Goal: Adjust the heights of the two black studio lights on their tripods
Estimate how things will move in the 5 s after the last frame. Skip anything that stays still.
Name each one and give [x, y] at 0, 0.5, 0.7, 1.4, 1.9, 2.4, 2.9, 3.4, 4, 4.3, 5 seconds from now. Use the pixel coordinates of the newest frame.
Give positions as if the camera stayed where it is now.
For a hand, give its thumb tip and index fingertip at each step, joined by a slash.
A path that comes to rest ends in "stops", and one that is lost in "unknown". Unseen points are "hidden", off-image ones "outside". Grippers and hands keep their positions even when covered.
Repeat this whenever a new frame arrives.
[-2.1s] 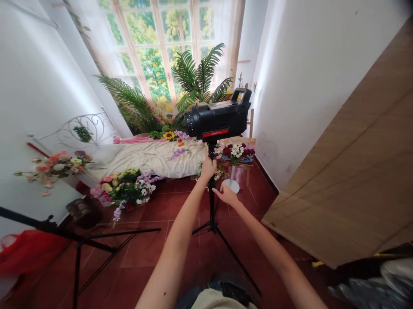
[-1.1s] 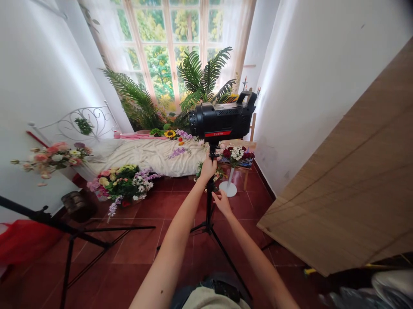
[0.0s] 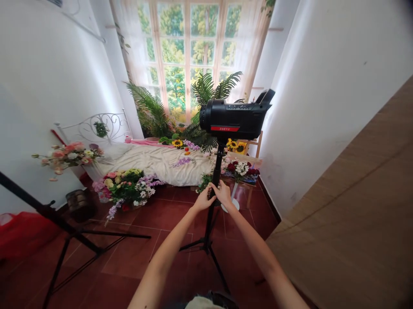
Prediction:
black studio light with red stripe: [232, 118] [245, 29] [241, 33] [239, 37] [240, 35] [241, 35] [241, 35] [240, 39] stops
right hand: [212, 183]/[213, 182] [218, 137]/[219, 138] [219, 132]/[219, 132] [219, 197]/[221, 193] [220, 201]/[220, 202] [223, 201]/[220, 206] [219, 202]/[218, 206] [220, 202]/[219, 207] [220, 201]/[217, 204] [219, 203]/[221, 204] unknown

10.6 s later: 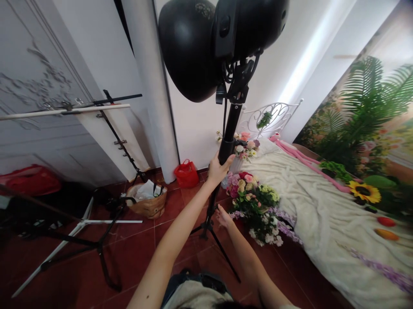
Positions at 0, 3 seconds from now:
black studio light with dome reflector: [223, 39] [219, 111]
left hand: [232, 156]/[229, 158] [227, 179]/[222, 187]

